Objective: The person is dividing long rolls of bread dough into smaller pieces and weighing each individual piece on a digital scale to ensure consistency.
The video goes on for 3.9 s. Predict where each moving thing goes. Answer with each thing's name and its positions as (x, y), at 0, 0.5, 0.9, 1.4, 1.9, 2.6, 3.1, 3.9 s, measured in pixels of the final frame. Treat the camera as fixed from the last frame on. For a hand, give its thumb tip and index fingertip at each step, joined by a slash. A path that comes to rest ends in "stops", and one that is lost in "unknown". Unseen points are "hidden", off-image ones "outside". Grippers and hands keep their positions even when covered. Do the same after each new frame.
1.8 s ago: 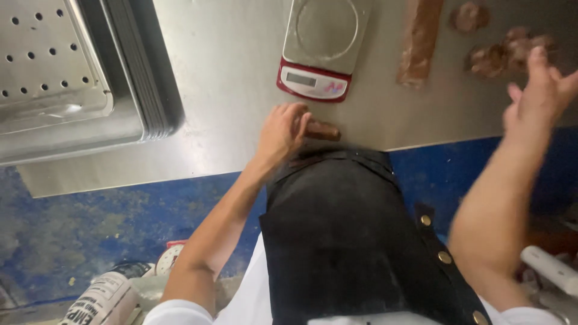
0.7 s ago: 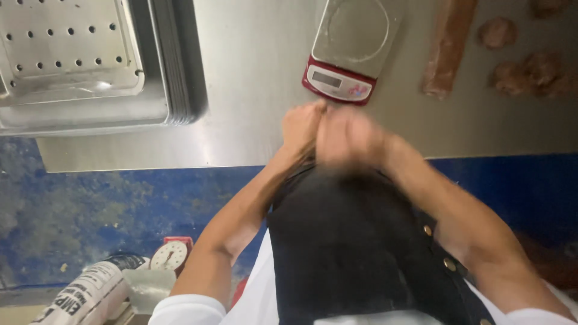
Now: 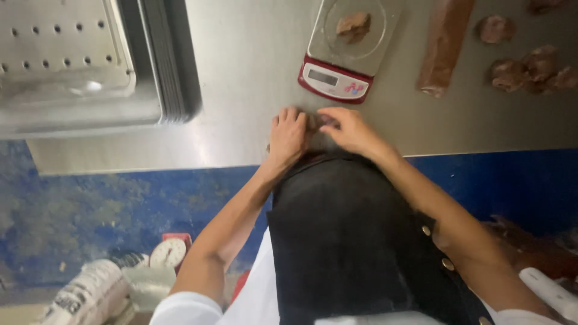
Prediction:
short brown dough roll: (313, 122) (333, 127) (322, 132) (318, 124) (355, 112) (314, 115) (334, 121) (312, 127)
left hand: (312, 132)/(308, 121) (341, 133)/(337, 113) (335, 144)/(326, 105) (316, 134)/(317, 129) (363, 131)/(357, 95) (325, 117)/(321, 106) (345, 128)/(343, 112) (326, 125)/(318, 124)
right hand: (323, 131)/(321, 116) (339, 126)/(340, 120) (340, 72)/(351, 44) (378, 13)/(391, 14) (354, 94)/(361, 93) (334, 84)/(344, 53) (345, 121)/(344, 116) (335, 39)/outside

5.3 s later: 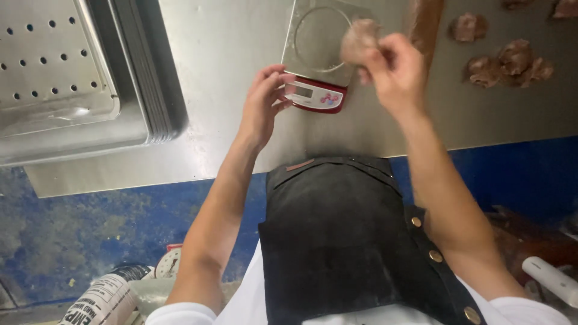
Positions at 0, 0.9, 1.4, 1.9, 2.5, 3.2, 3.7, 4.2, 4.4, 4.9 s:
short brown dough roll: hidden (329, 49) (322, 51) (322, 51) (322, 51) (322, 51) (322, 51) (322, 51) (311, 52) hidden
long brown dough roll: (425, 23) (459, 6) (344, 71) (292, 158) (275, 166) (258, 161) (260, 159) (262, 162) (265, 164) (271, 165)
left hand: (276, 78)/(284, 69) (318, 3)/(332, 10) unknown
right hand: (363, 55)/(367, 57) (449, 3)/(451, 4) (443, 155)/(428, 99) (364, 148)/(371, 120) (356, 132)/(352, 120) (319, 81)/(325, 56) (330, 125)/(330, 121) (329, 65)/(328, 48) (305, 61)/(311, 36) unknown

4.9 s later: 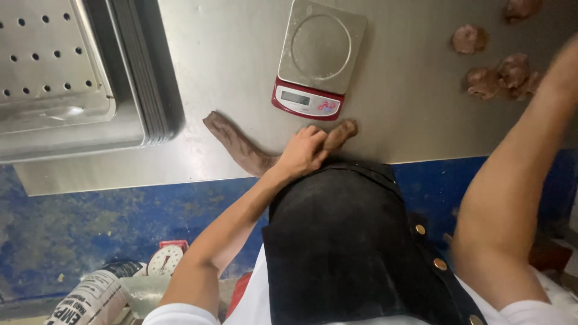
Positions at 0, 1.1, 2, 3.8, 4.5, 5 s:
long brown dough roll: (267, 164) (267, 184) (248, 173) (261, 163) (276, 173) (266, 163)
left hand: (326, 152)/(326, 139) (340, 130)/(333, 111) (318, 121)/(316, 118) (307, 153)/(307, 138) (339, 154)/(328, 113) (328, 138)/(321, 131)

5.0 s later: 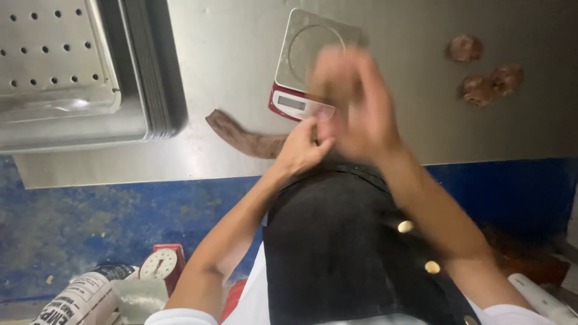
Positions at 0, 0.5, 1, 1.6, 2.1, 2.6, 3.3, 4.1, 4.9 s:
long brown dough roll: (264, 146) (261, 140) (259, 146) (246, 141) (246, 141) (246, 141) (246, 141) (257, 147) (253, 144)
brown dough piece: (334, 83) (323, 55) (323, 55) (327, 65) (314, 54) (318, 59) (319, 68) (530, 37) hidden
left hand: (325, 137)/(318, 131) (320, 146)/(318, 124) (332, 146)/(330, 134) (324, 74)/(325, 47) (322, 62)/(318, 43) (310, 92)/(317, 101) (303, 121)/(299, 110) (302, 153)/(302, 140) (314, 136)/(308, 132)
right hand: (319, 138)/(321, 97) (322, 134)/(324, 129) (339, 106)/(336, 104) (329, 65)/(332, 61) (339, 76)/(325, 50) (330, 93)/(327, 90) (308, 60)/(324, 22) (324, 156)/(325, 140) (318, 139)/(321, 150)

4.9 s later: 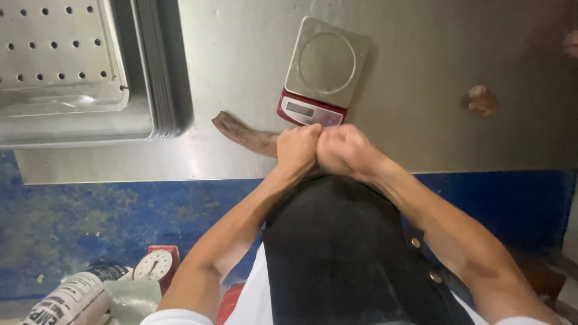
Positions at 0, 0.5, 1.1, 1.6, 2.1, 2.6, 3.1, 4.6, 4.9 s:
long brown dough roll: (266, 144) (246, 138) (264, 143) (267, 143) (266, 145) (262, 142) (269, 142) (271, 133) (268, 137)
brown dough piece: hidden (340, 54) (340, 54) (340, 54) (353, 49) (511, 42) (511, 42) hidden hidden
left hand: (321, 139)/(316, 135) (292, 121)/(281, 106) (314, 144)/(313, 129) (326, 153)/(325, 144) (325, 111)/(324, 108) (316, 143)/(311, 131) (315, 159)/(314, 146) (321, 151)/(325, 137) (322, 156)/(324, 141)
right hand: (328, 141)/(330, 153) (310, 127)/(309, 92) (322, 146)/(323, 137) (363, 109)/(360, 102) (342, 51)/(377, 12) (466, 88)/(488, 78) (320, 150)/(321, 130) (327, 143)/(329, 140) (351, 98)/(351, 90)

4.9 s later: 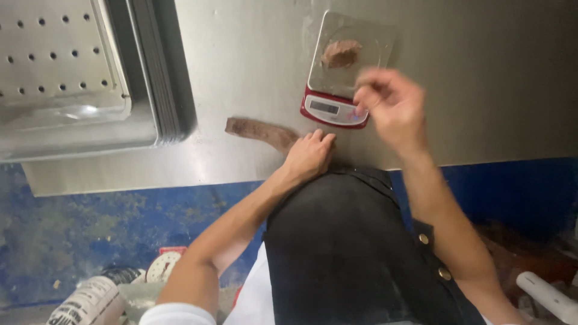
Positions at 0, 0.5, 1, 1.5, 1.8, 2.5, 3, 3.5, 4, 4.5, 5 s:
long brown dough roll: (274, 135) (274, 128) (271, 131) (268, 130) (272, 131) (269, 131) (282, 130) (307, 137) (288, 140) (319, 149) (306, 143)
brown dough piece: (341, 54) (341, 54) (341, 54) (341, 54) (341, 54) (331, 82) (528, 35) (528, 35) hidden hidden hidden
brown dough piece: hidden hidden hidden hidden hidden hidden hidden hidden (346, 282) (344, 57) (344, 57)
left hand: (330, 151)/(331, 136) (322, 125)/(322, 137) (320, 140)/(322, 130) (320, 135)/(313, 121) (332, 140)/(330, 132) (312, 116)/(312, 111) (308, 151)/(304, 129) (328, 142)/(327, 126) (333, 134)/(330, 135) (307, 154)/(297, 137) (304, 156)/(296, 132)
right hand: (360, 92)/(359, 84) (328, 131)/(327, 123) (350, 71)/(353, 48) (321, 146)/(321, 136) (341, 127)/(340, 125) (320, 78)/(330, 33) (404, 108)/(413, 91) (317, 130)/(324, 115) (325, 274)/(330, 263) (349, 125)/(346, 119) (329, 146)/(333, 138)

